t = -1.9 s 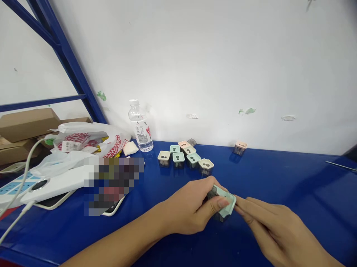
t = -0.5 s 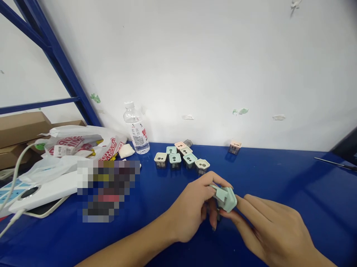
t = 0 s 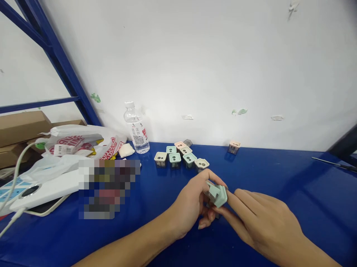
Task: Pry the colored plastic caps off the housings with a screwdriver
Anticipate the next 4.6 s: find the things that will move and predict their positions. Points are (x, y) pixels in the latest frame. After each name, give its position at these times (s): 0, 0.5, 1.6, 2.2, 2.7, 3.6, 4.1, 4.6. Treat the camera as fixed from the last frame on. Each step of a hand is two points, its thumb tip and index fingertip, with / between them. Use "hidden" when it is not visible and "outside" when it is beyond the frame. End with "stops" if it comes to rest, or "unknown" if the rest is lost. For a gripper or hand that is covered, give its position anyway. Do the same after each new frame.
small screwdriver with black handle: hidden (219, 187) (225, 191) (220, 192) (230, 189) (240, 181) (242, 184) (236, 189)
mint green hexagonal cap: (218, 194) (204, 175) (217, 183) (212, 180) (220, 185) (227, 194) (226, 198) (223, 201)
small clear plastic insert: hidden hidden hidden hidden (211, 177) (217, 198) (217, 200) hidden
left hand: (214, 187)/(222, 188) (199, 178)/(206, 171) (209, 183)/(217, 179) (205, 178)/(212, 177) (223, 181)/(209, 176) (213, 199)/(217, 200) (212, 201)/(217, 198) (223, 226)/(213, 191)
right hand: (222, 204)/(228, 206) (234, 196)/(220, 182) (247, 205)/(227, 183) (231, 199)/(220, 189) (223, 196)/(219, 179) (226, 184)/(227, 191) (223, 187)/(224, 196) (222, 192)/(221, 196)

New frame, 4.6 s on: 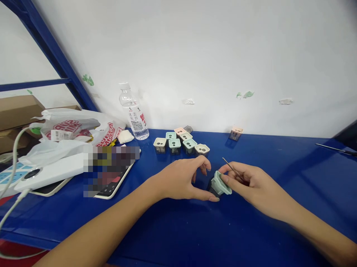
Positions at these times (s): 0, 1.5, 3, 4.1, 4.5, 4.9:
small screwdriver with black handle: (235, 172) (249, 156) (231, 172) (232, 175) (228, 176) (232, 179)
mint green hexagonal cap: (221, 183) (240, 150) stops
dark translucent housing: (214, 189) (234, 155) stops
cream hexagonal cap: (202, 148) (201, 158) (205, 162) (206, 162) stops
dark translucent housing: (201, 154) (196, 165) (212, 181) stops
left hand: (221, 206)/(212, 174) (203, 166)/(197, 163) (210, 175)/(213, 158) (214, 180)/(210, 161) (215, 182)/(211, 160) (214, 176)/(210, 158)
right hand: (221, 175)/(220, 179) (236, 153)/(233, 145) (228, 170)/(224, 180) (227, 172)/(238, 190) (225, 174)/(225, 191) (227, 171)/(221, 188)

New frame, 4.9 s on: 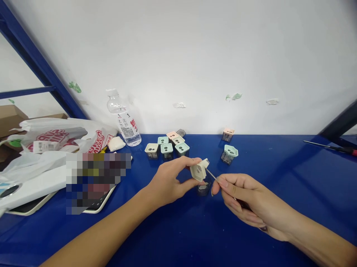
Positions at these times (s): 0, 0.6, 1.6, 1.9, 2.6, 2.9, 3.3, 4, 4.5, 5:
small screwdriver with black handle: (222, 185) (219, 176) (217, 180) (217, 180) (216, 180) stops
cream hexagonal cap: (199, 170) (202, 173) (203, 169) (204, 170) (205, 170) (205, 168) (206, 171) (205, 170) (204, 169) (203, 167)
left hand: (205, 182)/(200, 163) (211, 192)/(205, 164) (211, 188)/(208, 163) (206, 183)/(210, 162) (208, 185)/(209, 163) (209, 183)/(209, 161) (210, 185)/(210, 164) (208, 185)/(209, 164) (208, 184)/(208, 164) (207, 179)/(208, 160)
right hand: (216, 177)/(212, 194) (223, 180)/(218, 179) (223, 183)/(218, 184) (226, 181)/(219, 182) (222, 180)/(222, 184) (221, 181)/(223, 188) (221, 181)/(217, 181) (220, 182)/(217, 182) (224, 179)/(218, 178) (227, 183)/(214, 180)

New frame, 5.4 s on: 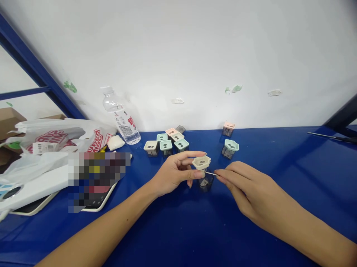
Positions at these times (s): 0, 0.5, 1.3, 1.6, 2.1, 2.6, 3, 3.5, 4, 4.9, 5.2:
small screwdriver with black handle: (214, 174) (215, 177) (216, 173) (216, 175) (218, 175) (219, 170) (215, 168) hidden hidden (235, 183) (236, 179)
cream hexagonal cap: (201, 162) (203, 164) (200, 163) (201, 165) (202, 166) (197, 159) (196, 163) (210, 181) (212, 180) (210, 175) (209, 177)
small clear plastic insert: hidden hidden hidden hidden hidden hidden hidden hidden (201, 177) (202, 169) (203, 170)
left hand: (206, 176)/(207, 155) (206, 180)/(207, 156) (205, 169)/(207, 160) (205, 172)/(208, 161) (207, 173)/(207, 162) (199, 163)/(205, 150) (198, 162)/(206, 153) (207, 178)/(213, 174) (214, 186)/(213, 154) (205, 182)/(208, 159) (206, 183)/(209, 163)
right hand: (226, 180)/(214, 178) (227, 181)/(215, 184) (219, 178)/(220, 175) (223, 177)/(224, 182) (221, 176)/(227, 181) (225, 174)/(222, 172) (224, 173)/(213, 171) (218, 190)/(221, 193) (219, 192)/(223, 199) (213, 184)/(208, 175) (215, 182)/(212, 175)

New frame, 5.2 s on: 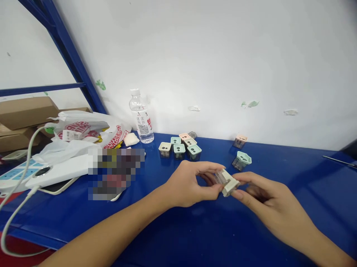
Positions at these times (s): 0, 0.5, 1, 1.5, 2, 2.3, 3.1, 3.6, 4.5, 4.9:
small screwdriver with black handle: (252, 190) (254, 193) (257, 197) (235, 179) (231, 180) (241, 187) (238, 195) (237, 205) (232, 204) (232, 209)
cream hexagonal cap: (229, 183) (233, 186) (234, 191) (223, 185) (219, 186) (229, 179) (247, 162) stops
dark translucent housing: (215, 188) (215, 188) (215, 188) (215, 188) (215, 192) (223, 185) (243, 168) stops
mint green square cap: (194, 149) (194, 149) (194, 149) (194, 149) (194, 149) (194, 149) (208, 169) (219, 191) (219, 200) (220, 208)
dark translucent square housing: (193, 156) (193, 156) (193, 156) (193, 156) (193, 156) (195, 160) (202, 174) (215, 194) (231, 204) (231, 212)
small clear plastic insert: (220, 177) (221, 179) (207, 163) (211, 176) hidden hidden hidden hidden hidden hidden
left hand: (223, 189)/(225, 170) (226, 188)/(221, 180) (214, 170)/(206, 170) (218, 179)/(220, 177) (213, 177)/(221, 174) (206, 166)/(212, 163) (211, 177)/(206, 178) (229, 212)/(226, 184) (230, 223)/(225, 195) (234, 232)/(222, 204)
right hand: (231, 189)/(227, 183) (229, 189)/(233, 195) (231, 187)/(238, 200) (221, 179)/(231, 200) (221, 178)/(235, 193) (222, 185)/(225, 173) (220, 195)/(222, 173) (229, 201)/(220, 186) (236, 210)/(226, 200) (237, 218)/(225, 207)

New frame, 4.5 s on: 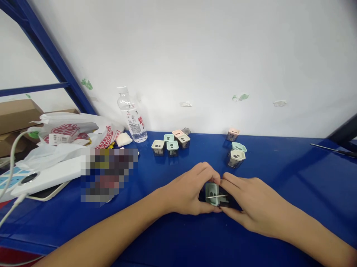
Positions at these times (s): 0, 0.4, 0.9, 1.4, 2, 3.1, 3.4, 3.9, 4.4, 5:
small screwdriver with black handle: (224, 197) (224, 201) (227, 201) (231, 188) (227, 179) (226, 176) (228, 180) (229, 183) (228, 180) (226, 176)
mint green square cap: (212, 194) (213, 201) (213, 199) (199, 183) (199, 166) (203, 165) (205, 166) (209, 168) (208, 170) (206, 171)
dark translucent square housing: (223, 197) (223, 204) (228, 201) (222, 189) (211, 187) stops
left hand: (221, 215)/(216, 188) (225, 223)/(213, 197) (233, 219)/(216, 205) (215, 206)/(197, 175) (188, 166)/(204, 158) (195, 162)/(206, 160) (198, 164)/(209, 163) (199, 167)/(212, 164) stops
right hand: (228, 202)/(219, 193) (229, 209)/(217, 200) (229, 207)/(226, 205) (225, 197)/(217, 185) (215, 191)/(216, 169) (228, 181)/(225, 187) (225, 181)/(230, 195) (226, 180)/(224, 197) unknown

